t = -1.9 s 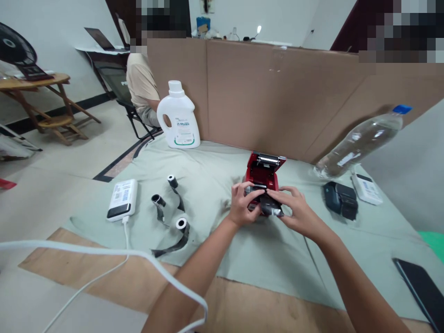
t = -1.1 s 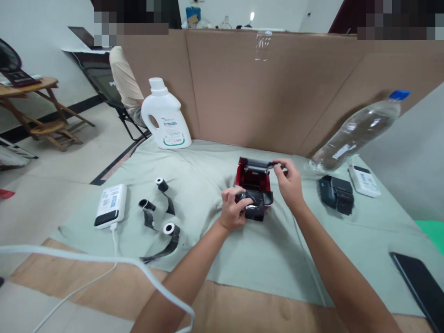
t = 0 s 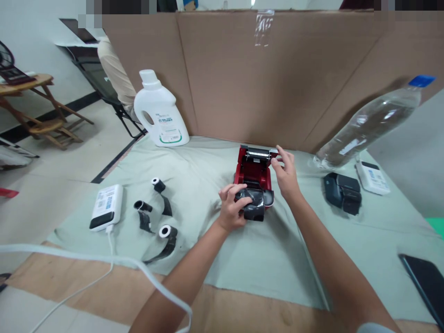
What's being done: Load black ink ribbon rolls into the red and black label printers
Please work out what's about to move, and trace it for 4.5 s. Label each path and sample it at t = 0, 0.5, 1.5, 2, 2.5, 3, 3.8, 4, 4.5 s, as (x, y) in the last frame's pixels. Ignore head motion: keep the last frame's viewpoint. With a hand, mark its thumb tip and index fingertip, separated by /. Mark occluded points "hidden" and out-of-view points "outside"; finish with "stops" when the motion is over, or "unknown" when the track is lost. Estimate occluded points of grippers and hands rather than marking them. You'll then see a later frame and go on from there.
red and black label printer: (254, 181) (253, 185) (254, 184) (212, 157) (166, 150) stops
small black label printer: (343, 193) (343, 193) (343, 193) (343, 193) (343, 193) (343, 193) (297, 184) (255, 178) (246, 181)
left hand: (249, 209)/(250, 202) (248, 209)/(252, 200) (247, 199)/(238, 176) (198, 162)/(199, 140) (153, 153)/(159, 138) (155, 154)/(157, 145) (264, 225)/(264, 215) (266, 235)/(266, 230) (234, 181)/(237, 185)
right hand: (273, 159)/(275, 148) (270, 185)/(273, 171) (273, 192)/(268, 179) (211, 180)/(230, 149) unknown

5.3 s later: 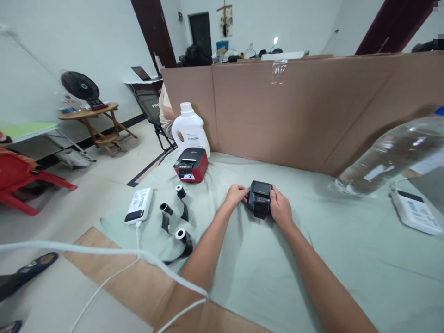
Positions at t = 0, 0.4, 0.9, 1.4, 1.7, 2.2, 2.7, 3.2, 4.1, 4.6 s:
black ink ribbon roll: (182, 238) (182, 238) (182, 238) (182, 238) (182, 238) (182, 238) (182, 238) (182, 238) (178, 236) (247, 186)
black ink ribbon roll: hidden hidden hidden hidden (261, 189) (246, 171) (195, 189) (193, 190) stops
right hand: (272, 190)/(269, 185) (272, 190)/(271, 185) (270, 195)/(270, 185) (274, 178)/(270, 181) (264, 192)/(263, 188) (246, 170)/(247, 164) (191, 189)/(190, 184) (163, 195)/(168, 191) (176, 239)/(179, 234) (245, 182)/(242, 176)

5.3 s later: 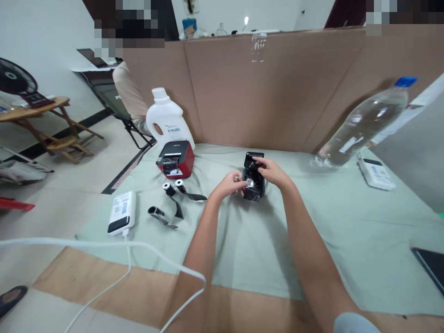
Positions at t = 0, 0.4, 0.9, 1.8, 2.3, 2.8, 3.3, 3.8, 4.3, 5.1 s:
red and black label printer: (176, 159) (176, 159) (176, 159) (176, 159) (176, 159) (176, 159) (176, 159) (177, 158) (201, 150) (262, 183)
small black label printer: (254, 179) (254, 178) (254, 179) (254, 184) (251, 183) (348, 192) (361, 195) stops
left hand: (251, 183)/(243, 180) (254, 190)/(245, 186) (257, 198)/(251, 193) (251, 205)/(248, 202) (243, 210)/(244, 209) (273, 243)/(270, 220) (216, 203)/(219, 202) (162, 159)/(162, 160) unknown
right hand: (259, 170)/(251, 160) (257, 170)/(250, 165) (260, 161)/(257, 157) (253, 174)/(257, 167) (239, 186)/(250, 169) (335, 187)/(349, 173) (297, 179)/(310, 163) unknown

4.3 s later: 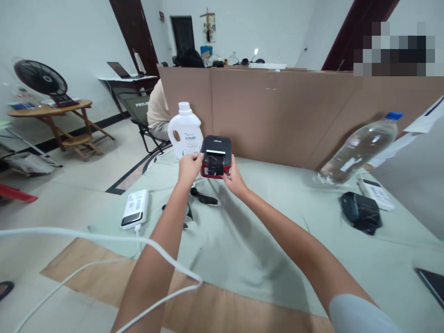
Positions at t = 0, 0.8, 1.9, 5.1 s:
red and black label printer: (216, 156) (270, 191) stops
black ink ribbon roll: (194, 192) (194, 192) (194, 192) (249, 169)
right hand: (219, 172)/(229, 152) (267, 209)/(284, 191) (265, 211)/(283, 193) (252, 169)/(252, 168)

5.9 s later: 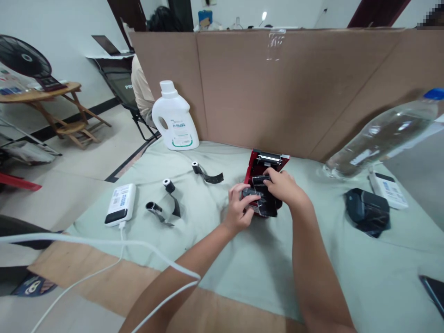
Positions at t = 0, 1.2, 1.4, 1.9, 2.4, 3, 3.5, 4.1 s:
left hand: (249, 206)/(259, 199) (256, 205)/(263, 204) (256, 206)/(263, 204) (255, 201)/(248, 182) (255, 201)/(247, 181) (256, 201)/(245, 179) (251, 195)/(251, 186) (251, 195)/(249, 186)
right hand: (267, 181)/(263, 178) (279, 174)/(272, 176) (280, 191)/(270, 188) (274, 190)/(270, 197) (281, 202)/(274, 187) (290, 209)/(279, 192) (286, 202)/(277, 195) (284, 204)/(278, 194)

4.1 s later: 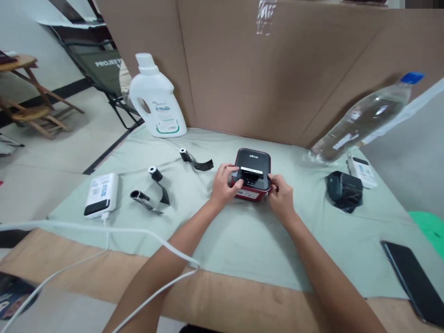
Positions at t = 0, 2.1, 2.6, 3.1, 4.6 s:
red and black label printer: (252, 174) (152, 142) (153, 140) (155, 139) (153, 145)
left hand: (240, 179)/(239, 170) (213, 157)/(233, 165) unknown
right hand: (272, 187)/(266, 178) (161, 140)/(167, 123) unknown

